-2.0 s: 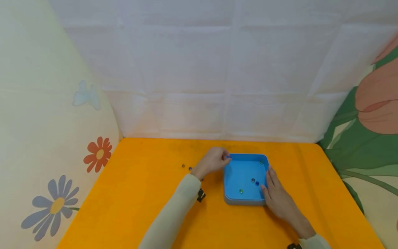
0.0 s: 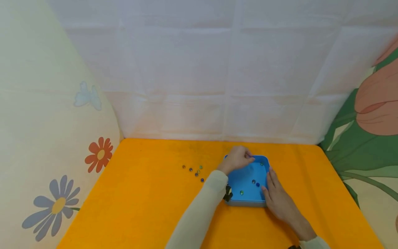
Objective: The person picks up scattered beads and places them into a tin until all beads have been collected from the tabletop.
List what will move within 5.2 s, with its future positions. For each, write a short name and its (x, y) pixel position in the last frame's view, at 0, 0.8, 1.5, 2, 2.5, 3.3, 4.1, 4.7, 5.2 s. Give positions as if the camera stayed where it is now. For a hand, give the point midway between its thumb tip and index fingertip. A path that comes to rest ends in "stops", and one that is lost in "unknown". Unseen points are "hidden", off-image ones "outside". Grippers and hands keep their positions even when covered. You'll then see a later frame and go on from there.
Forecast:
left hand: (247, 158) (251, 160) (252, 162) (251, 162) (251, 161) (238, 158) (206, 163) (189, 164) (177, 167)

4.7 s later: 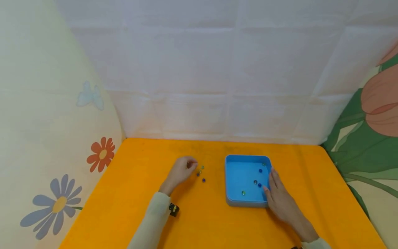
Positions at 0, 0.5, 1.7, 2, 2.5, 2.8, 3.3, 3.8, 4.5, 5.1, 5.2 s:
left hand: (191, 164) (179, 167) (179, 168) (179, 168) (180, 168) (180, 168) (180, 169) (179, 167) (182, 166) (186, 166) (187, 166)

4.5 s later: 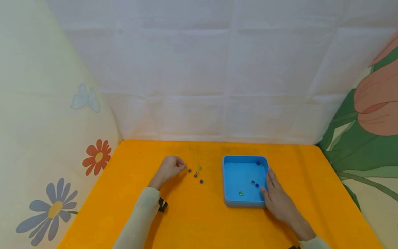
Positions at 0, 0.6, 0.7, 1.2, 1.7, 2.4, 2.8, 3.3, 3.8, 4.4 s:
clear greyish glass bead: (185, 165) (189, 164) (190, 164) (193, 164) (197, 163) (204, 162) (209, 162) (214, 162) (217, 161) (221, 160)
left hand: (179, 167) (183, 167) (184, 167) (187, 166) (192, 165) (198, 164) (203, 164) (208, 163) (211, 163) (215, 162)

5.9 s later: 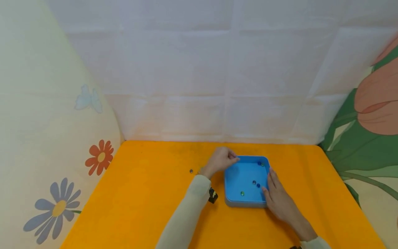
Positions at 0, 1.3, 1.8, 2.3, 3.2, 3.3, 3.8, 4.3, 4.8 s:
clear greyish glass bead: (238, 158) (252, 158) (255, 160) (256, 161) (257, 173) stops
left hand: (232, 160) (246, 159) (248, 160) (250, 161) (251, 162) (251, 162) (248, 160) (235, 166) (219, 169)

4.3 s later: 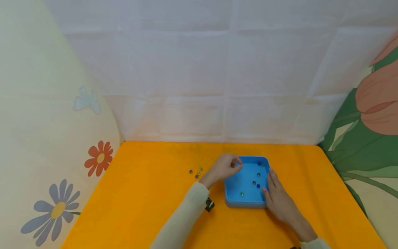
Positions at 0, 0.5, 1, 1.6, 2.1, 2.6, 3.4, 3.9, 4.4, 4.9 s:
left hand: (235, 166) (219, 170) (200, 169) (185, 171) stops

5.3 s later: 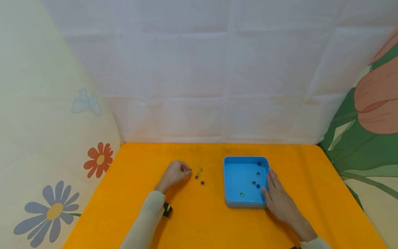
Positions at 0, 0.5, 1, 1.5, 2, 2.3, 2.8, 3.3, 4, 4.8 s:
blue-grey glass bead: (191, 171) (192, 170) (197, 167) (202, 165) (213, 164) (218, 164) (228, 164) (235, 165) (246, 164) (253, 163)
left hand: (185, 172) (186, 171) (191, 170) (197, 167) (207, 166) (212, 165) (223, 165) (229, 166) (240, 165) (247, 162)

